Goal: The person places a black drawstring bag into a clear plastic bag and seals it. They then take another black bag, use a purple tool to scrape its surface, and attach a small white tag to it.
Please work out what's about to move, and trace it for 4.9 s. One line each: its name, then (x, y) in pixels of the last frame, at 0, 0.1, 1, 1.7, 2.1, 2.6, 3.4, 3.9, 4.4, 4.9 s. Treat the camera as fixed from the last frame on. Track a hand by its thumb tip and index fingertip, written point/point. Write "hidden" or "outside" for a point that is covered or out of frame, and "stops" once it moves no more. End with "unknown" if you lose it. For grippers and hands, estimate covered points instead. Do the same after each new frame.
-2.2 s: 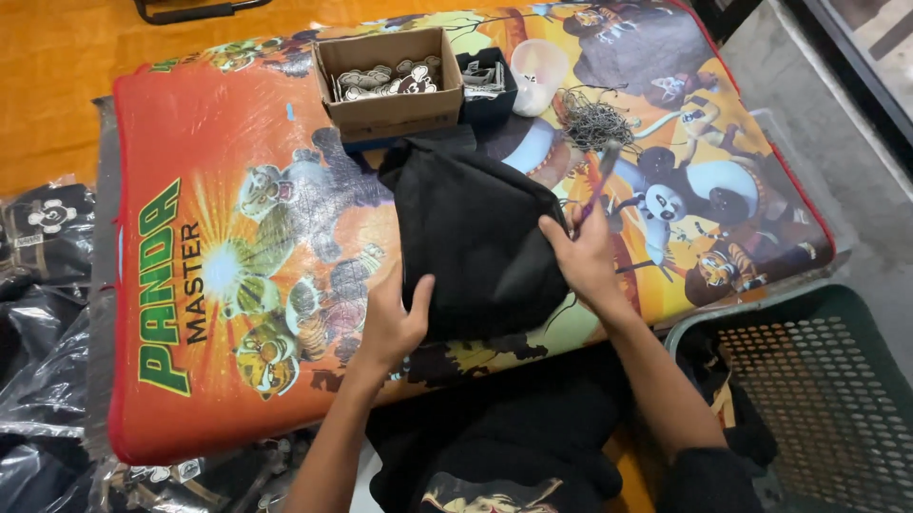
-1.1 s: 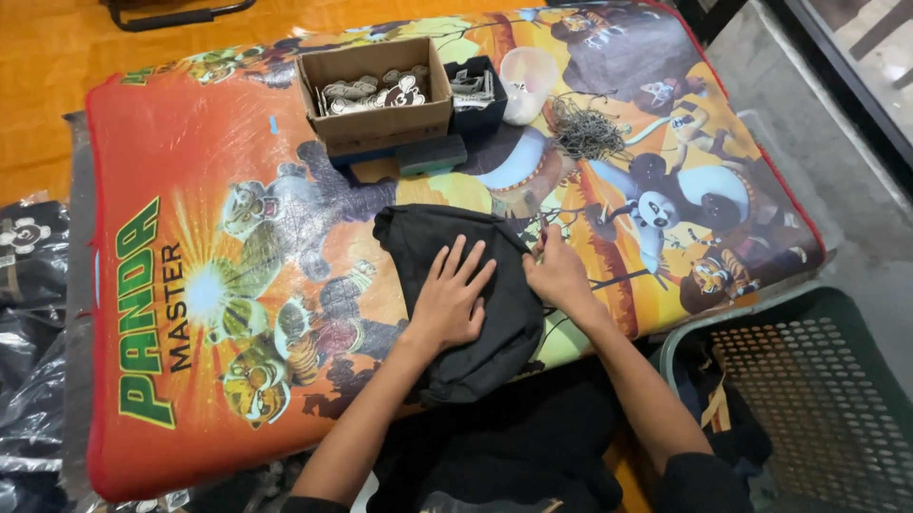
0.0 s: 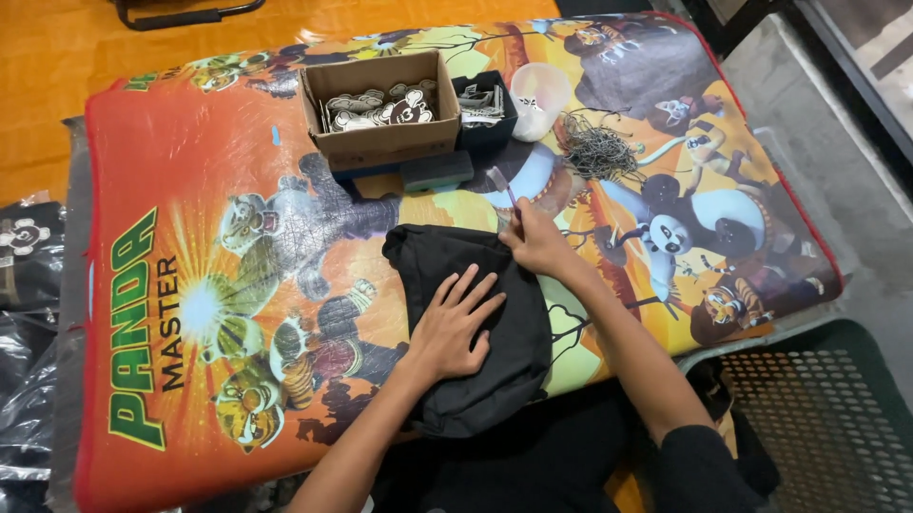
purple toothbrush: (514, 208) (512, 218) (530, 252) (545, 288) (571, 356) (511, 392) (521, 385) (513, 391) (553, 347) (597, 272)
right hand: (498, 237)/(517, 223) (501, 233)/(523, 229) (545, 254)/(549, 248) (554, 301)/(557, 297) (584, 372)/(586, 359) (530, 394)/(525, 384) (534, 391)/(532, 384) (524, 400)/(525, 392) (567, 354)/(568, 340) (584, 284)/(592, 285)

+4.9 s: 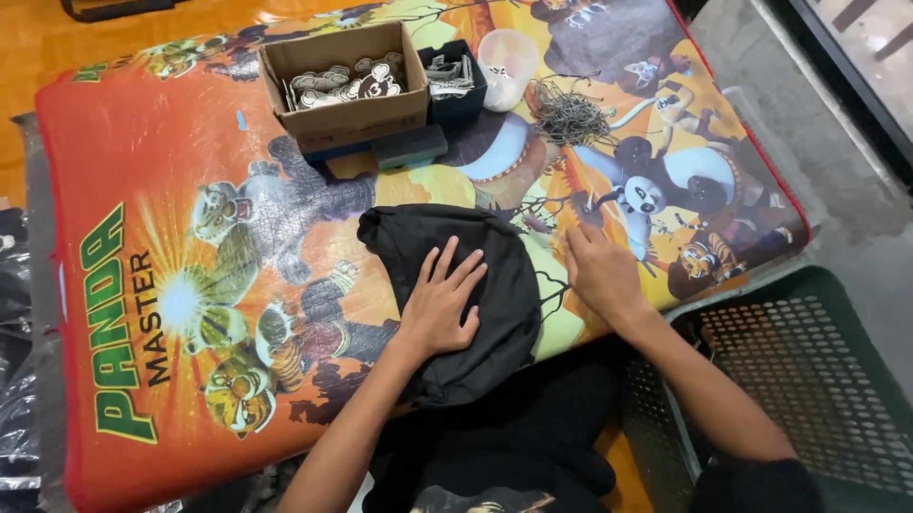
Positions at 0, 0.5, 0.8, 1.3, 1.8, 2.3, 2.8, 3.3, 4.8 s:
purple toothbrush: (576, 231) (510, 265) (468, 340) (455, 363) (439, 257) (434, 211) (477, 228) (522, 363) (494, 365)
left hand: (471, 313)/(484, 265) (445, 296)/(457, 266) (410, 313)/(413, 286) (401, 302)/(387, 300) (399, 306)/(387, 305) (391, 306)/(389, 273) (441, 304)/(445, 270) (446, 309)/(454, 263) (467, 314)/(454, 261)
right hand: (565, 244)/(572, 244) (526, 278)/(530, 261) (493, 347)/(481, 339) (480, 364)/(469, 361) (463, 267)/(456, 257) (455, 220)/(451, 211) (497, 240)/(494, 231) (548, 369)/(538, 361) (508, 366)/(504, 363)

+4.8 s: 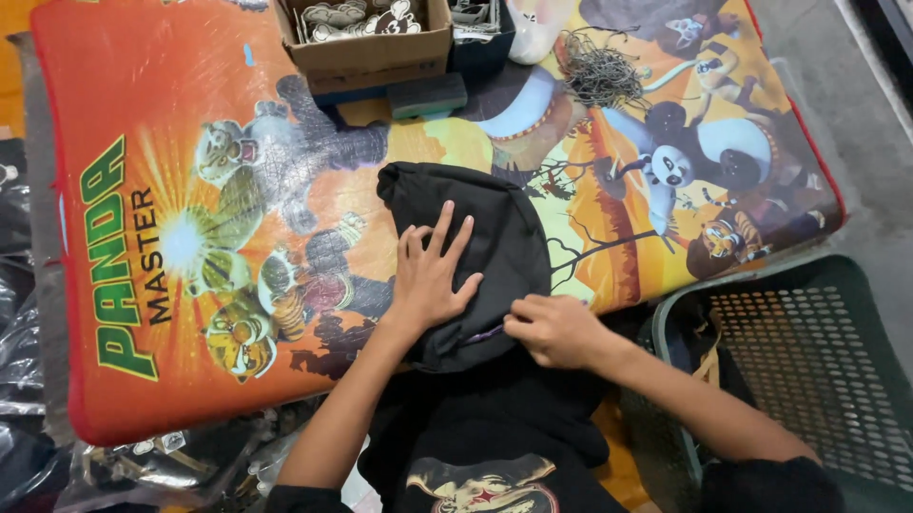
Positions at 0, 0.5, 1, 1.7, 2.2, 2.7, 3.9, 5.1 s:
black waist bag: (471, 264) (470, 266) (469, 268) (461, 255) (440, 238) (457, 239) stops
purple toothbrush: (504, 328) (526, 316) (576, 284) (400, 242) (515, 192) (534, 283) (554, 287) (583, 257)
left hand: (479, 275)/(471, 218) (483, 276)/(474, 219) (481, 278)/(469, 222) (354, 290)/(361, 277) (409, 287)/(417, 278) (504, 320)/(507, 298) (505, 321)/(514, 294) (504, 325)/(534, 293)
right hand: (518, 330)/(514, 327) (538, 324)/(539, 322) (601, 291)/(603, 277) (425, 281)/(432, 254) (495, 222)/(511, 201) (548, 314)/(543, 293) (546, 301)/(558, 294) (560, 282)/(574, 272)

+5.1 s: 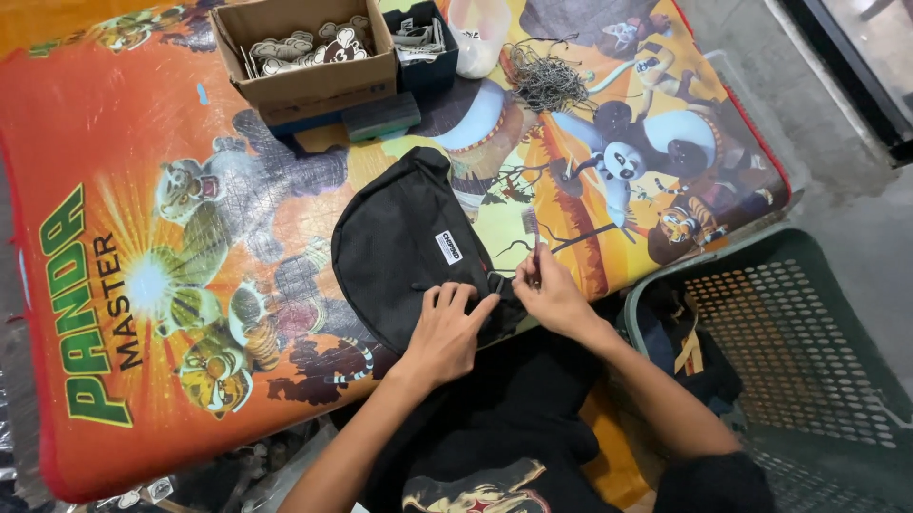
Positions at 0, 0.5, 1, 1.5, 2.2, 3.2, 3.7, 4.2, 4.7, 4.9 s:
black waist bag: (417, 256) (411, 256) (416, 257) (419, 254) (432, 267) (431, 259) stops
purple toothbrush: (536, 256) (545, 254) (526, 249) (490, 225) (466, 119) (475, 126) stops
brown and white bear-shaped tag: (342, 48) (342, 48) (342, 48) (342, 48) (342, 48) (342, 48) (342, 48) (324, 34) (453, 180) (466, 245)
gray tag string: hidden hidden hidden hidden hidden outside (524, 16) (505, 101) (488, 182) (500, 245)
left hand: (469, 332)/(494, 297) (493, 335)/(512, 315) (491, 341)/(518, 325) (488, 321)/(508, 299) (472, 185)/(481, 171) (475, 187)/(475, 172) (439, 189)/(433, 188) (441, 188)/(432, 186) (418, 192)/(427, 154) (478, 259)/(484, 255)
right hand: (519, 283)/(531, 272) (515, 286)/(537, 274) (504, 270)/(522, 264) (504, 229)/(514, 238) (491, 96)/(497, 90) outside (352, 11)/(361, 3) (342, 29)/(352, 27) (480, 197)/(486, 187) (497, 252)/(496, 249)

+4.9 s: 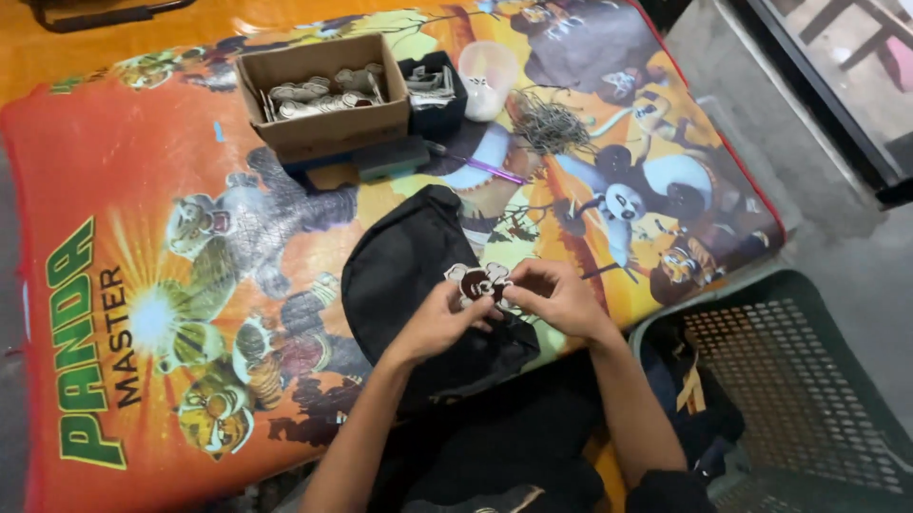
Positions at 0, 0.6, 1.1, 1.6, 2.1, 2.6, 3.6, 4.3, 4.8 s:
brown and white bear-shaped tag: (478, 285) (488, 317) (487, 323) (487, 324) (491, 328) (488, 329) (486, 331) (492, 332) (465, 332)
gray tag string: (511, 285) (536, 323) (544, 314) (520, 319) hidden hidden (513, 322) stops
left hand: (490, 299)/(496, 295) (497, 331)/(495, 339) (504, 341)/(498, 320) (497, 335)/(497, 326) (503, 336)/(503, 335) (499, 337)/(498, 338) (497, 343)/(496, 345) (490, 346)/(470, 322) (465, 345)/(441, 328)
right hand: (508, 292)/(507, 290) (553, 313)/(543, 316) (568, 307)/(557, 305) (533, 320)/(522, 313) (515, 328)/(511, 326) (511, 328)/(509, 327) (518, 333)/(512, 308) (539, 318)/(535, 316) (541, 314)/(543, 307)

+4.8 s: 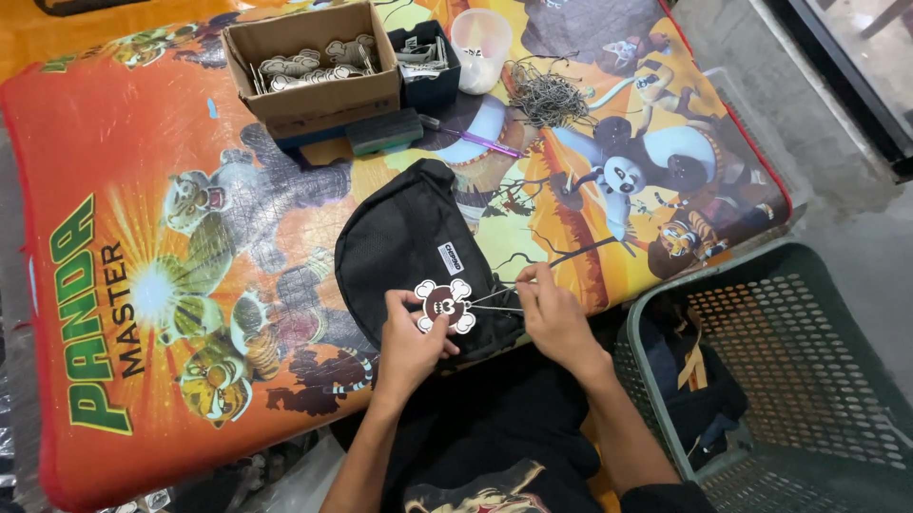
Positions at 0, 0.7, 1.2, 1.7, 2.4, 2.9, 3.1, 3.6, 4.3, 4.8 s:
gray tag string: (495, 299) (477, 293) (481, 288) (487, 289) (496, 287) (494, 293) (495, 291) (497, 294) (511, 300) (511, 295)
left hand: (442, 319)/(419, 303) (473, 312)/(476, 299) (484, 321)/(478, 303) (479, 305)/(475, 303) (488, 301)/(484, 300) (494, 305)/(488, 295) (492, 302)/(489, 297) (495, 297)/(492, 296) (497, 310)/(498, 307) (493, 313)/(497, 311)
right hand: (517, 287)/(520, 281) (482, 296)/(478, 292) (485, 288)/(485, 279) (512, 293)/(504, 277) (511, 288)/(503, 286) (500, 293)/(498, 299) (502, 296)/(498, 299) (499, 320)/(509, 315) (524, 302)/(523, 298) (520, 299)/(520, 298)

